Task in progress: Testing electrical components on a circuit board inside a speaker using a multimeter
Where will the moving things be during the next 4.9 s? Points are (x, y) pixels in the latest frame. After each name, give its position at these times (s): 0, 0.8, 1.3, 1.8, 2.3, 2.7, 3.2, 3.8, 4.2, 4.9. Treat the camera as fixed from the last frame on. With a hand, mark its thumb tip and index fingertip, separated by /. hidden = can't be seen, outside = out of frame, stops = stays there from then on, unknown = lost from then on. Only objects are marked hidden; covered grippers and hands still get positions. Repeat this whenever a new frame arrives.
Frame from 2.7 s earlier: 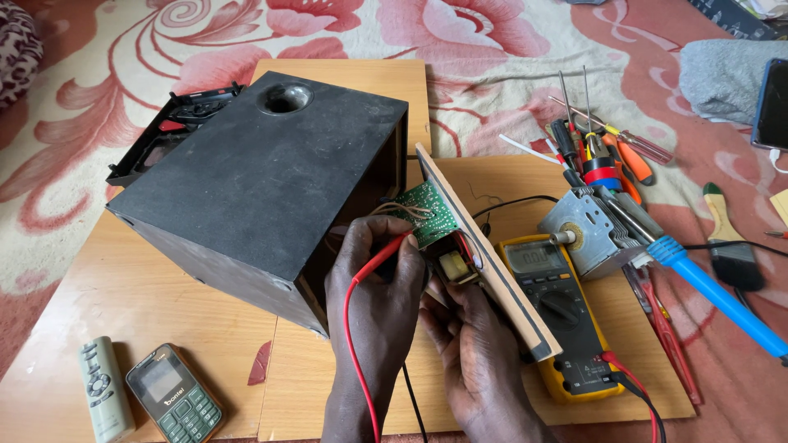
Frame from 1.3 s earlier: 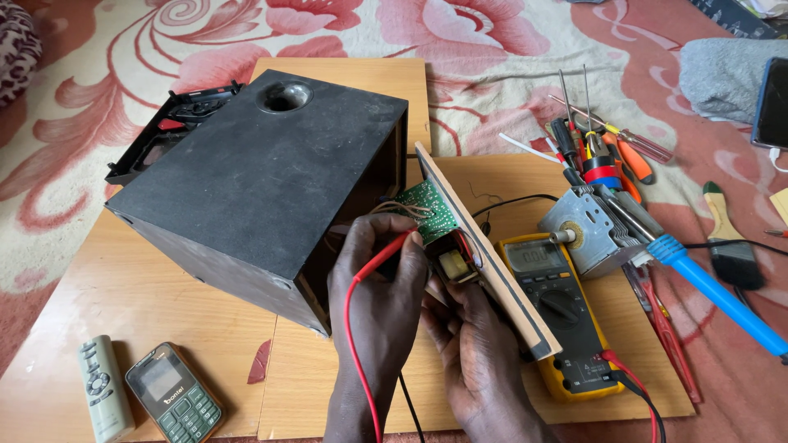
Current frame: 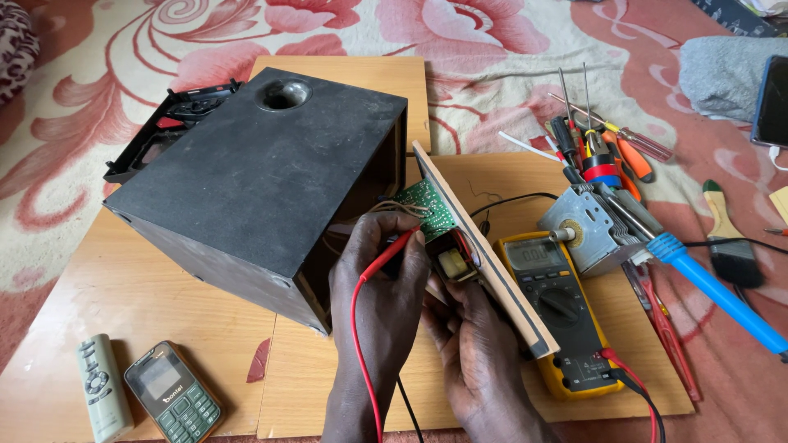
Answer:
red multimeter probe: (389, 253) (390, 255) (371, 250) (345, 250) (347, 250) (351, 249) (347, 257) (358, 260) stops
wooden speaker panel with green circuit board: (478, 247) (479, 247) (491, 252) (489, 253) (477, 255) (478, 253) (494, 254) stops
left hand: (418, 236)/(417, 233) (418, 237)/(417, 232) (402, 227)/(403, 223) (381, 219)/(383, 211) (381, 221)/(385, 216) (386, 221)/(389, 217) (383, 230)/(385, 227) (393, 242)/(394, 239) stops
right hand: (452, 281)/(447, 272) (450, 281)/(447, 272) (458, 283)/(448, 278) (456, 296)/(442, 290) (425, 286)/(430, 258) (431, 261)/(418, 235) (445, 268)/(434, 247) stops

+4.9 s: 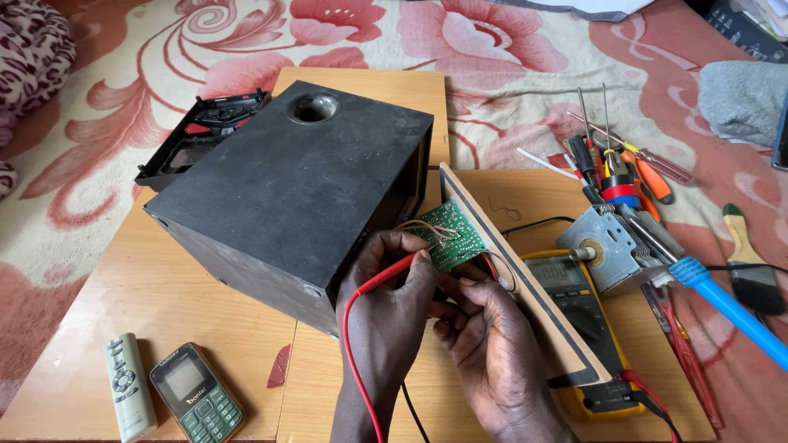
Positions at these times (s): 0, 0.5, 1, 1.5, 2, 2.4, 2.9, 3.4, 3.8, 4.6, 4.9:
wooden speaker panel with green circuit board: (512, 273) (511, 272) (510, 273) (510, 273) (508, 272) (509, 273) (509, 273) (507, 273) (510, 273) (490, 281) (496, 279)
right hand: (466, 285)/(452, 262) (465, 285)/(451, 263) (463, 284)/(450, 261) (464, 285)/(452, 261) (464, 285)/(449, 260) (464, 285)/(451, 261) (463, 285)/(450, 261) (462, 285)/(447, 262) (463, 293)/(440, 291) (444, 288)/(428, 311) (441, 297)/(441, 264)

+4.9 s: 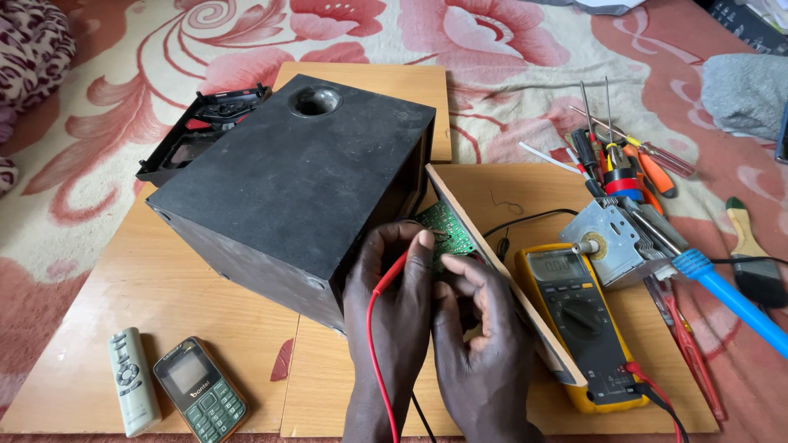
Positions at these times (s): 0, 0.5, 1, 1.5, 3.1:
red multimeter probe: (393, 272) (455, 289) (496, 256) (503, 206) (538, 205)
wooden speaker panel with green circuit board: (500, 272) (523, 263) (521, 256) (487, 223) (527, 250)
left hand: (420, 235)/(426, 241) (497, 292)/(430, 203) (505, 333)/(467, 229) (443, 245)/(447, 232) (169, 235)/(177, 256)
right hand: (445, 290)/(444, 257) (440, 280)/(462, 258) (481, 270)/(466, 247) (488, 233)/(489, 182) (505, 186)/(525, 187)

